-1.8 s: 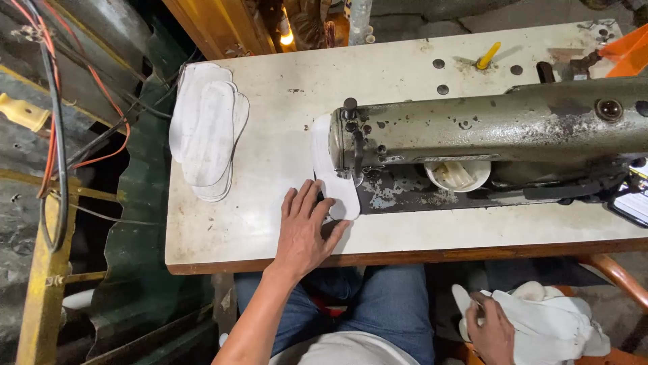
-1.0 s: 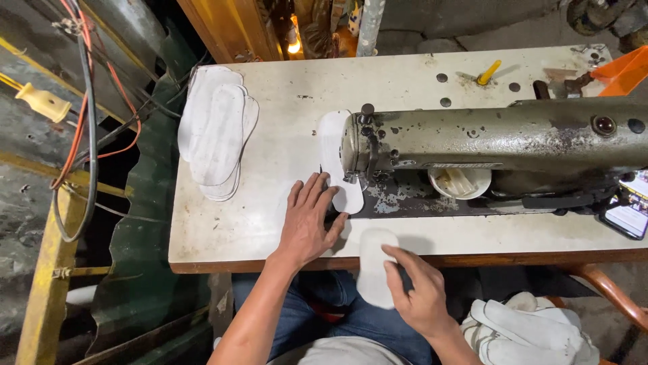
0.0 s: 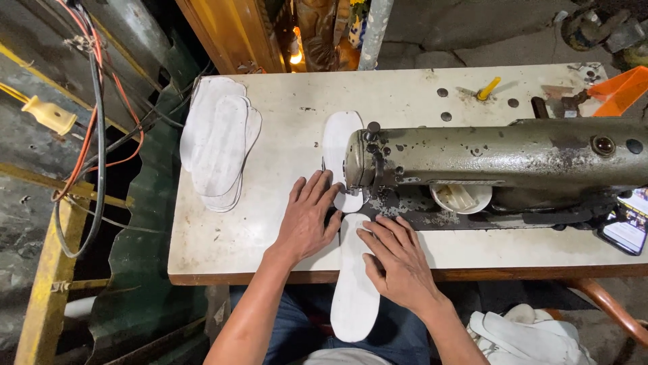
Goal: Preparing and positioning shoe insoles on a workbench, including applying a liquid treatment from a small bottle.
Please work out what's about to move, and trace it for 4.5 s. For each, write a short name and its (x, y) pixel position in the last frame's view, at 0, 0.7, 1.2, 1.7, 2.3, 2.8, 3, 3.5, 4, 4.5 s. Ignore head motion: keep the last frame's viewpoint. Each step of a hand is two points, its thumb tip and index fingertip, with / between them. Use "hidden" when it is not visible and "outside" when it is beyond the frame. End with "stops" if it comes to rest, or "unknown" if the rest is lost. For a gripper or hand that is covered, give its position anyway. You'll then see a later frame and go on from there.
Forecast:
white fabric insole: (340, 162) (340, 152) (339, 146) (338, 133) (331, 169) (226, 140) (227, 148) stops
white fabric insole: (356, 277) (356, 267) (355, 260) (355, 256) (358, 258) (354, 245) (355, 243) (353, 237) (352, 230) (351, 223)
left hand: (339, 211)/(339, 183) (339, 193)/(339, 174) (337, 190)/(339, 167) (324, 176)/(324, 145) (305, 199)/(304, 191) (205, 179)/(201, 174) (239, 197)/(217, 181) (346, 235)/(337, 210) (349, 240)/(337, 204) (342, 232)/(333, 202)
right hand: (366, 255)/(358, 231) (364, 243)/(356, 219) (362, 232)/(352, 212) (361, 236)/(360, 211) (366, 237)/(363, 214) (366, 244)/(366, 218) stops

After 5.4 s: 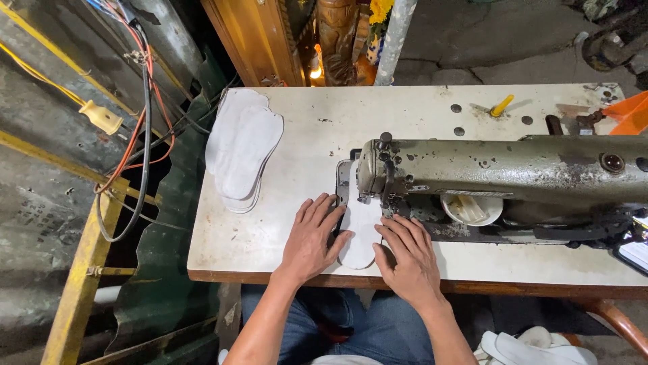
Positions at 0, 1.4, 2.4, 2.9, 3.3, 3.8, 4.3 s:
white fabric insole: (360, 215) (359, 201) (355, 188) (355, 182) (354, 178) (354, 171) (351, 169)
left hand: (349, 232)/(344, 206) (349, 205)/(346, 184) (348, 205)/(346, 182) (349, 204)/(346, 181) (348, 203)/(346, 180) (351, 192)/(353, 170) (346, 195)/(354, 175)
right hand: (375, 246)/(377, 227) (363, 250)/(373, 220) (365, 249)/(372, 223) (364, 249)/(370, 222) stops

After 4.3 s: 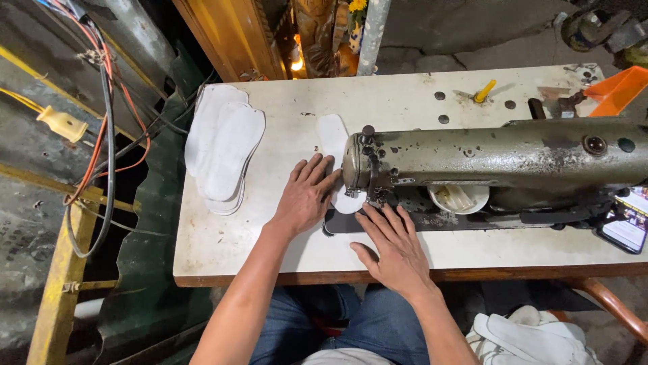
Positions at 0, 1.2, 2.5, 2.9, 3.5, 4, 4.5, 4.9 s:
white fabric insole: (338, 164) (314, 198) (346, 235) (349, 227) (354, 223) (358, 219) (357, 215) (352, 208)
white fabric insole: hidden (534, 338) (534, 338) (534, 338) (534, 338) (534, 338) (529, 332) (512, 328)
left hand: (334, 191)/(341, 170) (334, 229)/(328, 208) (362, 297)/(354, 266) (362, 292)/(356, 262) (361, 281)/(358, 253) (363, 274)/(359, 246) (355, 261)/(354, 241) (351, 245)/(347, 221)
right hand: (350, 245)/(357, 217) (356, 246)/(361, 219) (382, 279)/(390, 256) (445, 316)/(465, 294) (489, 349)/(498, 329) (504, 342)/(502, 332) (503, 339)/(506, 321) (508, 328)/(503, 318)

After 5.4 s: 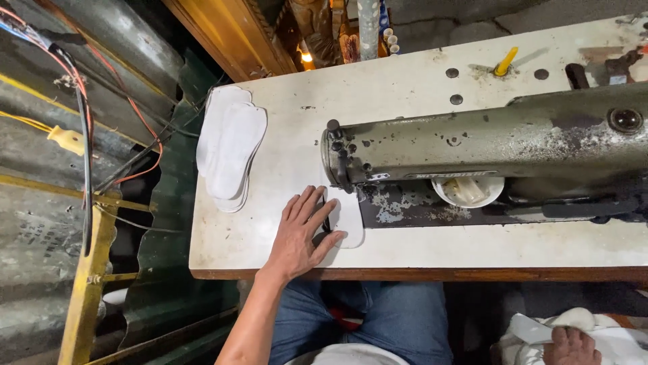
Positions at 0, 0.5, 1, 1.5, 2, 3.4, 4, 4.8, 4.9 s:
white fabric insole: (342, 198) (337, 188) (334, 181) (332, 175) (334, 171) (328, 160) (331, 151) (336, 141) (334, 140)
white fabric insole: (537, 331) (485, 318) (376, 291) (355, 261) (341, 268) (321, 267) (321, 260) (317, 247) (317, 247)
left hand: (341, 234)/(335, 201) (338, 221)/(329, 189) (328, 210)/(327, 185) (333, 213)/(328, 183) (329, 203)/(329, 177) (321, 202)/(311, 171) (329, 196)/(333, 169) (334, 183)/(341, 161) (334, 183)/(341, 160)
right hand: (547, 341)/(558, 330) (502, 318)/(499, 312) (416, 269)/(433, 276) (387, 232)/(380, 215) (375, 242)/(368, 228) (355, 246)/(345, 235) (353, 242)/(342, 228) (345, 232)/(339, 220) (345, 231)/(339, 218)

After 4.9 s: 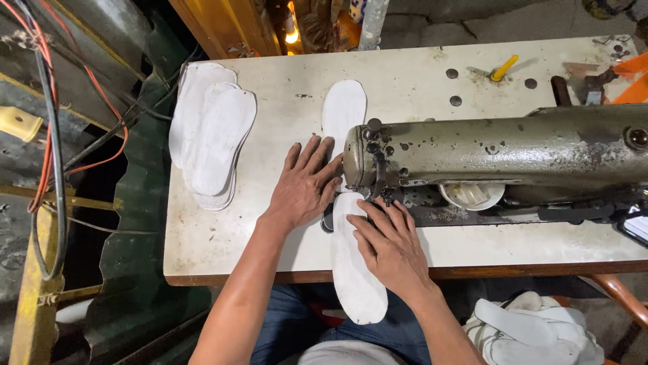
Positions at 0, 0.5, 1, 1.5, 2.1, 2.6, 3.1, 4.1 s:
white fabric insole: (340, 135) (336, 131) (289, 157) (268, 146) (219, 139) stops
white fabric insole: (355, 259) (355, 256) (353, 253) (353, 249) (351, 242) (351, 234) (351, 228) (352, 215)
left hand: (339, 180)/(345, 155) (338, 177)/(341, 155) (299, 189)/(272, 173) (254, 180)/(250, 157) (333, 205)/(344, 190) (340, 207)/(342, 187) stops
right hand: (356, 233)/(348, 219) (355, 235)/(349, 216) (369, 240)/(363, 224) (371, 242)/(365, 225) (369, 241)/(363, 224) (365, 241)/(361, 222) (371, 240)/(361, 226) (376, 240)/(360, 225)

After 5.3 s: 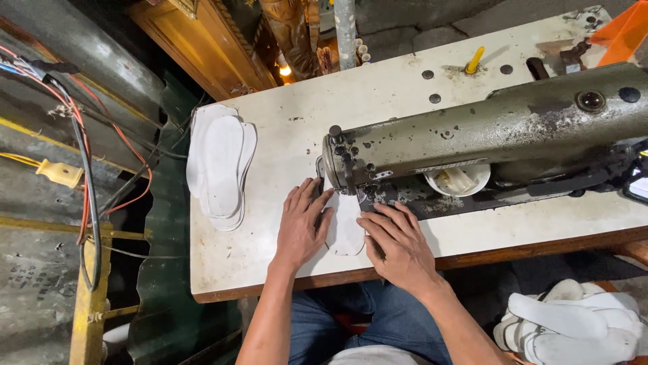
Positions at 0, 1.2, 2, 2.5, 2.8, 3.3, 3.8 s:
white fabric insole: (344, 207) (343, 198) (341, 192) (342, 184) (345, 182) (351, 179) (347, 176)
right hand: (365, 236)/(359, 223) (360, 234)/(362, 217) (361, 234)/(359, 215) (456, 303)/(458, 286) (528, 324)/(541, 303) (534, 319)/(544, 291) (537, 306)/(539, 296)

